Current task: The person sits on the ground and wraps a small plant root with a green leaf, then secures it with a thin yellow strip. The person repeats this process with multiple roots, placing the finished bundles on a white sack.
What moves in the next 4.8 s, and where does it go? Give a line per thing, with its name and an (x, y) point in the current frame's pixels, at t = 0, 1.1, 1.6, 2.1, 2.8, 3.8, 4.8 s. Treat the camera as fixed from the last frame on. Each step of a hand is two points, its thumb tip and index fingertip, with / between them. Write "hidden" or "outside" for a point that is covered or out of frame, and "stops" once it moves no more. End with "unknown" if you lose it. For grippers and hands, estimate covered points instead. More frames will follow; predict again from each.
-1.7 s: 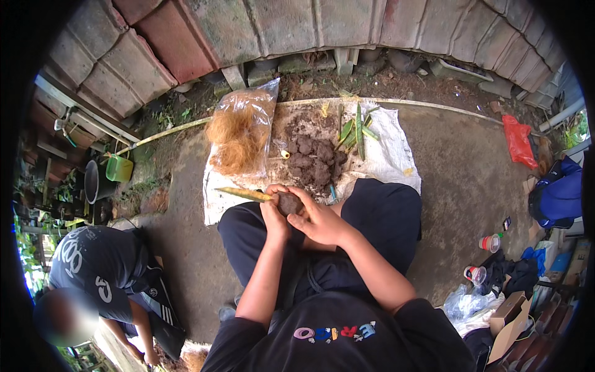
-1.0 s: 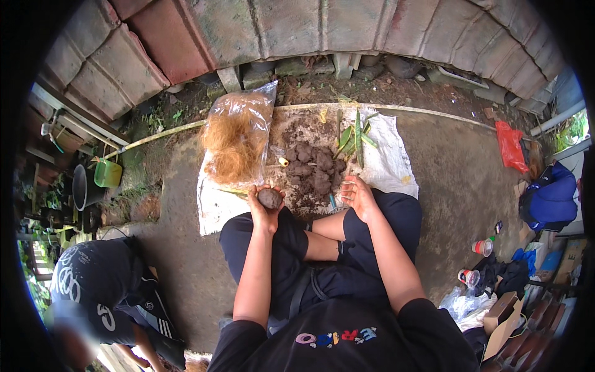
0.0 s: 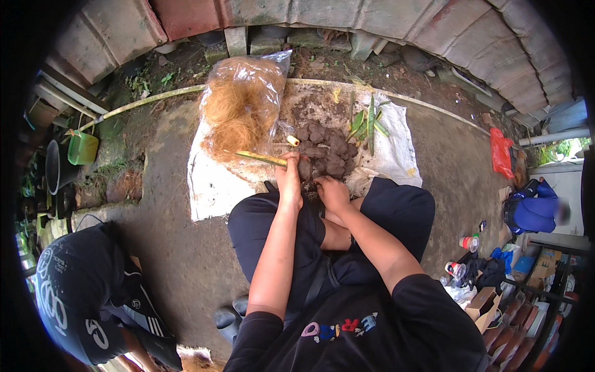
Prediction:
soil ball with a yellow-green leaf cutting: (302, 167) (322, 177) (324, 178) (324, 185) (322, 177) (313, 178) (302, 182)
left hand: (294, 154)/(299, 156) (332, 172)/(327, 175) (325, 176)/(316, 174) (332, 181)/(327, 185) (333, 173)/(324, 180) (325, 170)/(320, 178) (310, 176)/(303, 181)
right hand: (321, 188)/(319, 180) (336, 158)/(335, 160) (336, 158)/(336, 167) (335, 180)/(331, 188) (341, 159)/(343, 175) (364, 155)/(356, 163) (354, 149)/(344, 156)

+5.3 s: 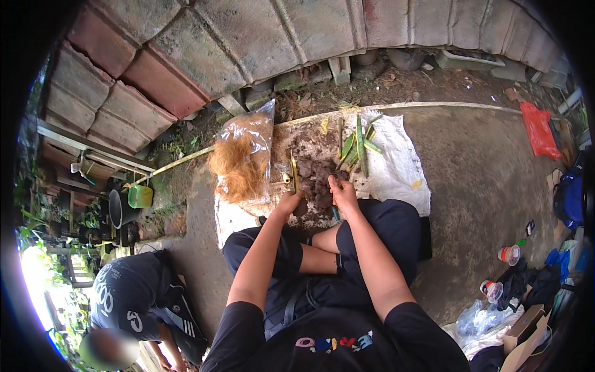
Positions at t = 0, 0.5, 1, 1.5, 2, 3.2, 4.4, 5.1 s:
soil ball with a yellow-green leaf cutting: (298, 205) (285, 211) (292, 221) (298, 223) (298, 224) (300, 219) (293, 211) (294, 205)
left hand: (304, 191)/(303, 196) (267, 190)/(288, 197) (272, 205)/(293, 204) (282, 205)/(300, 203) (281, 206)/(300, 204) (285, 205)/(301, 203) (276, 200)/(290, 199) (281, 197)/(290, 194)
right hand: (330, 177)/(330, 187) (334, 183)/(335, 181) (340, 185)/(336, 188) (333, 190)/(333, 199) (345, 183)/(338, 200) (340, 187)/(334, 186) (335, 193)/(335, 195) (334, 195)/(334, 195)

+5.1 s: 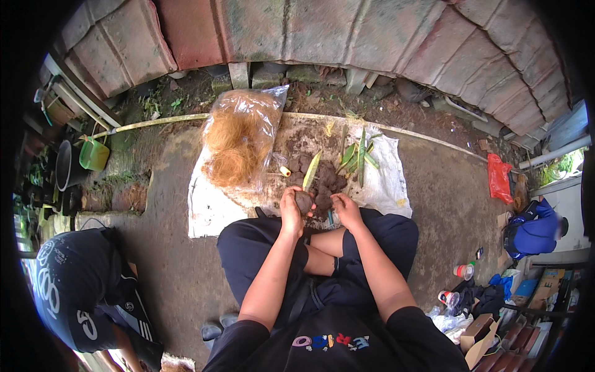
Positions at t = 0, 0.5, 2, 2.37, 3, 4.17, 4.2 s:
soil ball with a yellow-green leaf cutting: (303, 201) (308, 200) (295, 198) (301, 197) (306, 201) (316, 207) (315, 207)
left hand: (290, 190)/(300, 189) (299, 194)/(302, 187) (281, 191)/(288, 186) (286, 191)/(293, 182) (288, 190)/(307, 188) (307, 200)/(305, 197) (306, 200)/(304, 197)
right hand: (334, 198)/(331, 198) (334, 201)/(332, 200) (332, 209)/(336, 203) (340, 203)/(339, 203) (315, 210)/(313, 202) (317, 205)/(320, 196) (317, 206)/(322, 196)

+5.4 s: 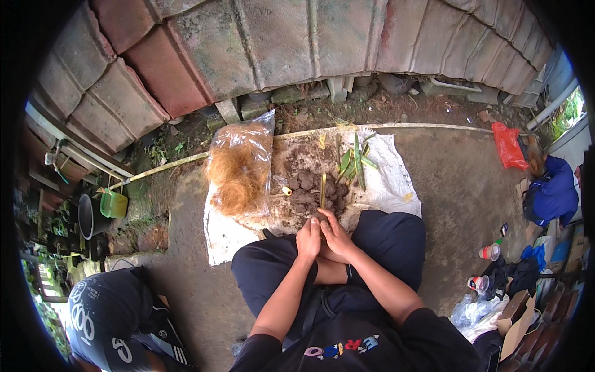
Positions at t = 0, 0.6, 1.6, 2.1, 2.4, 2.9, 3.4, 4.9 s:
soil ball with a yellow-green leaf cutting: (321, 223) (320, 216) (326, 220) (337, 231) (340, 232) (343, 231) (338, 225) (338, 232)
left hand: (315, 219)/(316, 218) (319, 217)/(314, 217) (333, 230)/(318, 213) (340, 245)/(328, 222) (342, 246)/(334, 222) (344, 245)/(334, 221) (341, 239)/(330, 218) (342, 248)/(333, 224)
right hand: (322, 222)/(320, 210) (320, 214)/(318, 204) (334, 208)/(319, 208) (338, 213)/(328, 215) (343, 211)/(332, 214) (348, 207)/(340, 217) (340, 204)/(335, 209) (341, 212)/(328, 211)

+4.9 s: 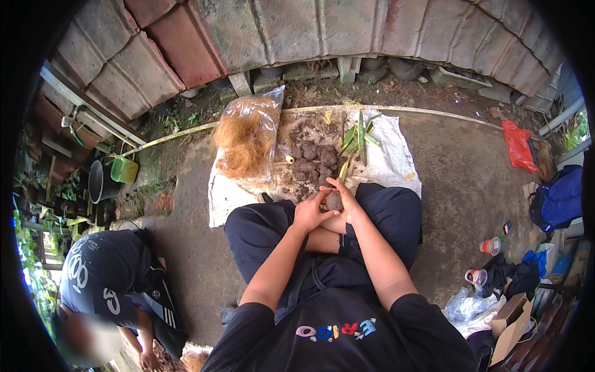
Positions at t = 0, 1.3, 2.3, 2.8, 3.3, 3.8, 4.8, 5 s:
soil ball with a yellow-green leaf cutting: (334, 200) (334, 198) (321, 191) (318, 191) (321, 195) stops
left hand: (337, 215)/(330, 192) (334, 210)/(331, 192) (328, 200)/(314, 184) (323, 196)/(316, 182) (323, 198)/(318, 186) (323, 199)/(319, 187) (331, 203)/(323, 182) (330, 202)/(319, 183)
right hand: (338, 180)/(326, 180) (344, 175)/(333, 177) (330, 181)/(327, 180) (327, 183)/(318, 189) (328, 183)/(319, 188) (320, 187)/(320, 187) (323, 187)/(329, 181) (328, 183)/(324, 183)

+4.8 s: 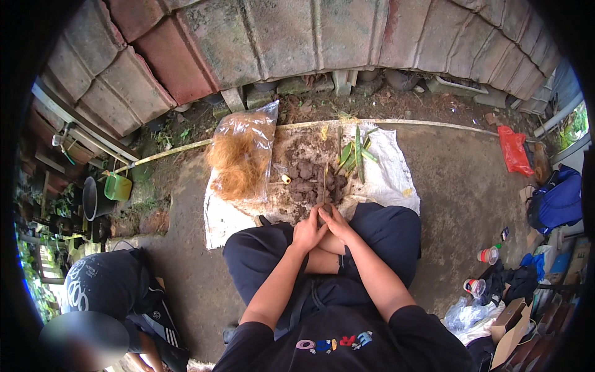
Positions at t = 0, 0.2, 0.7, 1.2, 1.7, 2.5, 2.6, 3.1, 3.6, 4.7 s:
soil ball with a yellow-green leaf cutting: (324, 214) (321, 214) (327, 210) (302, 211) (300, 211) (287, 198) (291, 198) (302, 200) (305, 205) (308, 215)
left hand: (328, 225)/(319, 204) (327, 224)/(315, 204) (331, 219)/(322, 197) (280, 197)/(300, 199) (287, 200)/(300, 203) (271, 188)/(286, 187) (275, 188)/(290, 187) (288, 189)/(302, 190) (290, 194)/(306, 195) (297, 208)/(303, 204)
right hand: (320, 209)/(325, 201) (324, 204)/(320, 203) (332, 199)/(327, 199) (300, 232)/(305, 201) (291, 235)/(296, 209) (323, 208)/(322, 190) (324, 206)/(323, 188) (334, 201)/(335, 188) (336, 201)/(334, 196) (323, 207)/(321, 205)

